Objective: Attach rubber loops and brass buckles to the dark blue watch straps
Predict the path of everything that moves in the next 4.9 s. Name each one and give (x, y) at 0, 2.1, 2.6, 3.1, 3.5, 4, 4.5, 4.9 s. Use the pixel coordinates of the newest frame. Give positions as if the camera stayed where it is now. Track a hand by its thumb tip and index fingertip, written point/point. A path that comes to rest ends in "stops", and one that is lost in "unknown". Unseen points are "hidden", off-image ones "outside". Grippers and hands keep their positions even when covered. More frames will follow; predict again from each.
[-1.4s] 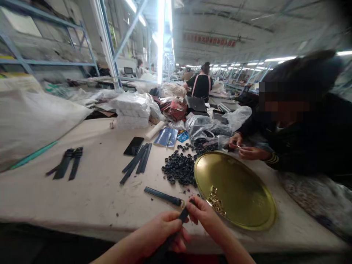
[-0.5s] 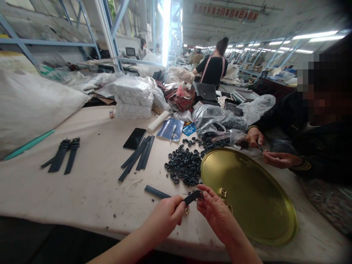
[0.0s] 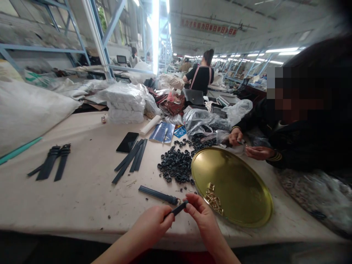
dark blue watch strap: (175, 211) (188, 196) (185, 200) (182, 210) (179, 219) (180, 217) (183, 216) (179, 223)
brass buckle: hidden (195, 201) (190, 206) (185, 212) (190, 213) (182, 213) (178, 215) (175, 223)
left hand: (174, 215)/(175, 224) (198, 202)/(193, 207) (195, 207)/(186, 213) unknown
right hand: (187, 205)/(187, 198) (198, 195)/(198, 203) unknown

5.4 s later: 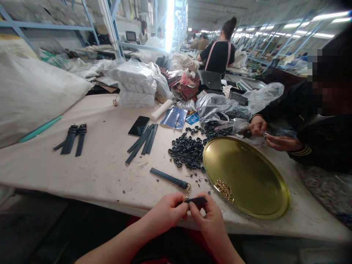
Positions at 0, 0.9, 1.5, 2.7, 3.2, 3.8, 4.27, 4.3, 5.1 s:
dark blue watch strap: (191, 202) (180, 186) (179, 190) (188, 191) (191, 199) (186, 201) (185, 201) (185, 200) (187, 212)
brass buckle: (186, 199) (178, 186) hidden (189, 185) (187, 193) (185, 203) (193, 197) (193, 197) (201, 208)
dark rubber loop: hidden (200, 166) (187, 194) (196, 185) (195, 201) (189, 206) (189, 208) (190, 208) (190, 213)
left hand: (189, 206)/(186, 213) (184, 186)/(184, 189) (184, 196)/(180, 203) (190, 190)/(187, 198) (194, 204)/(192, 213) (185, 209)/(188, 200) (189, 200)/(185, 196) (189, 199)/(185, 196) (192, 216)/(192, 214)
right hand: (189, 203)/(193, 207) (202, 168)/(203, 171) (187, 199)/(186, 200) (198, 184)/(198, 187) (198, 197)/(193, 197) (201, 204)/(193, 210) (194, 199)/(192, 203) (194, 198)/(192, 202) (193, 207)/(193, 210)

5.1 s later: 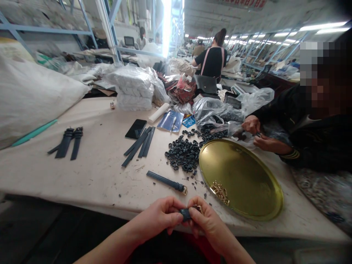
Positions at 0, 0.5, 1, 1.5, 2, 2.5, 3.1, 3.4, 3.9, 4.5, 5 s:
dark blue watch strap: (184, 214) (182, 222) (172, 181) (158, 185) stops
dark blue watch strap: (144, 143) (144, 143) (144, 143) (144, 137) (194, 200) (168, 212) (182, 188) (185, 193) (189, 206) (194, 196) (198, 194)
brass buckle: (197, 209) (197, 231) (191, 210) (186, 195) (183, 183) stops
dark rubber loop: hidden hidden hidden hidden hidden (193, 175) (193, 177) (190, 188) (189, 209) hidden hidden
brass buckle: hidden hidden hidden hidden hidden hidden hidden hidden hidden (217, 184) (207, 188)
left hand: (187, 217)/(188, 215) (183, 236)/(181, 251) (170, 177)/(168, 179) (143, 143)/(145, 145) (159, 211)/(169, 205) (177, 197)/(178, 200) (175, 187)/(178, 189) (178, 192)/(176, 200) (190, 216)/(193, 201) (198, 194)/(199, 202) (199, 194)/(198, 201)
right hand: (189, 209)/(189, 211) (186, 228)/(181, 223) (174, 183)/(173, 177) (169, 188)/(173, 172) (203, 185)/(197, 181) (195, 177)/(193, 173) (195, 177)/(190, 176) (191, 188)/(186, 187) (193, 211)/(190, 213) (218, 182)/(220, 187) (210, 186)/(209, 192)

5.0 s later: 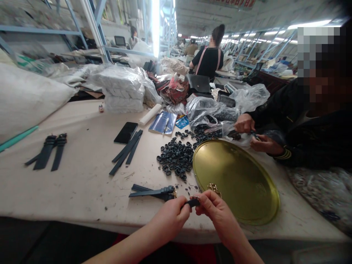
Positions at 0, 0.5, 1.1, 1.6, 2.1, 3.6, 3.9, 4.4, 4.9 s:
dark blue watch strap: (189, 204) (182, 222) (183, 220) (184, 212) (180, 240) (168, 206) (163, 233) (162, 221) (170, 211)
brass buckle: (196, 200) (190, 217) (188, 213) (180, 214) (179, 240) (164, 209) (165, 209) (167, 209) (168, 209)
dark rubber loop: hidden hidden hidden hidden hidden (175, 211) (187, 224) (178, 216) (177, 206)
left hand: (188, 207)/(187, 216) (179, 224)/(178, 234) (182, 228)/(181, 236) (186, 216)/(181, 223) (185, 254)/(178, 257) (172, 213)/(170, 214) (170, 228)/(170, 233) (169, 223)/(167, 227) (174, 211)/(172, 222)
right hand: (200, 198)/(199, 204) (193, 218)/(193, 214) (190, 216)/(191, 213) (189, 209)/(186, 217) (182, 235)/(186, 239) (175, 218)/(178, 221) (189, 224)/(182, 240) (182, 221)/(182, 218) (183, 205)/(183, 211)

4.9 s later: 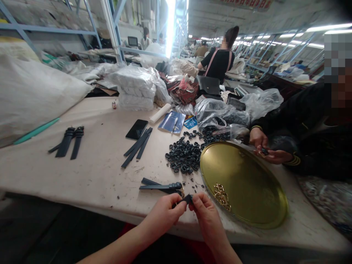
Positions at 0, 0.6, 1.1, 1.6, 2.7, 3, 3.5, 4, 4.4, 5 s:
dark blue watch strap: (181, 202) (183, 206) (184, 211) (184, 210) (186, 227) (191, 237) (181, 221) (169, 187) (159, 179) (157, 178)
dark blue watch strap: (144, 144) (144, 144) (144, 144) (144, 144) (144, 144) (144, 144) (144, 144) (144, 144) (143, 142) (176, 213)
brass buckle: (180, 200) hidden hidden (182, 206) hidden hidden hidden hidden (176, 181) (178, 183)
dark rubber loop: (189, 199) (189, 208) (188, 217) (186, 213) (187, 235) hidden hidden hidden hidden hidden
left hand: (187, 202)/(183, 212) (181, 212)/(179, 219) (184, 224)/(181, 232) (179, 212)/(184, 205) (185, 243)/(188, 229) (189, 258)/(193, 244) (180, 234)/(177, 245) (162, 173)/(161, 176) (136, 146)/(139, 147) (161, 191)/(166, 181)
right hand: (194, 197)/(193, 204) (192, 211)/(190, 212) (190, 219)/(189, 215) (196, 208)/(187, 211) (190, 232)/(190, 231) (193, 252)/(190, 248) (184, 231)/(181, 225) (167, 186)/(167, 178) (169, 186)/(171, 174) (165, 218)/(163, 221)

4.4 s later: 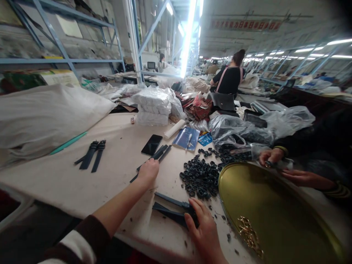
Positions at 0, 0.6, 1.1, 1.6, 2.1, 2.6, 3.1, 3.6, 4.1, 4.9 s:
dark blue watch strap: (159, 159) (199, 259) (181, 252) (205, 217) (215, 243) (213, 243) (225, 242) (213, 205) (191, 198) (216, 224)
dark rubber loop: hidden hidden (210, 201) (217, 203) (216, 250) hidden hidden hidden hidden hidden
brass buckle: hidden hidden hidden hidden hidden (257, 238) (248, 222) (233, 198) (186, 191) (211, 224)
left hand: (154, 165)/(156, 166) (186, 228)/(189, 215) (190, 223)/(194, 217) (205, 216)/(208, 230) (215, 255)/outside (221, 258)/outside (229, 241)/(227, 255) (212, 207)/(211, 216) (183, 196)/(185, 205) (217, 229)/(210, 238)
right hand: (189, 216)/(191, 201) outside (208, 205)/(209, 198) (220, 203)/(218, 204) (223, 253)/(217, 240) (255, 241)/(254, 243) (250, 219)/(253, 223) (234, 197)/(234, 199) (189, 192)/(190, 191) (223, 224)/(217, 231)

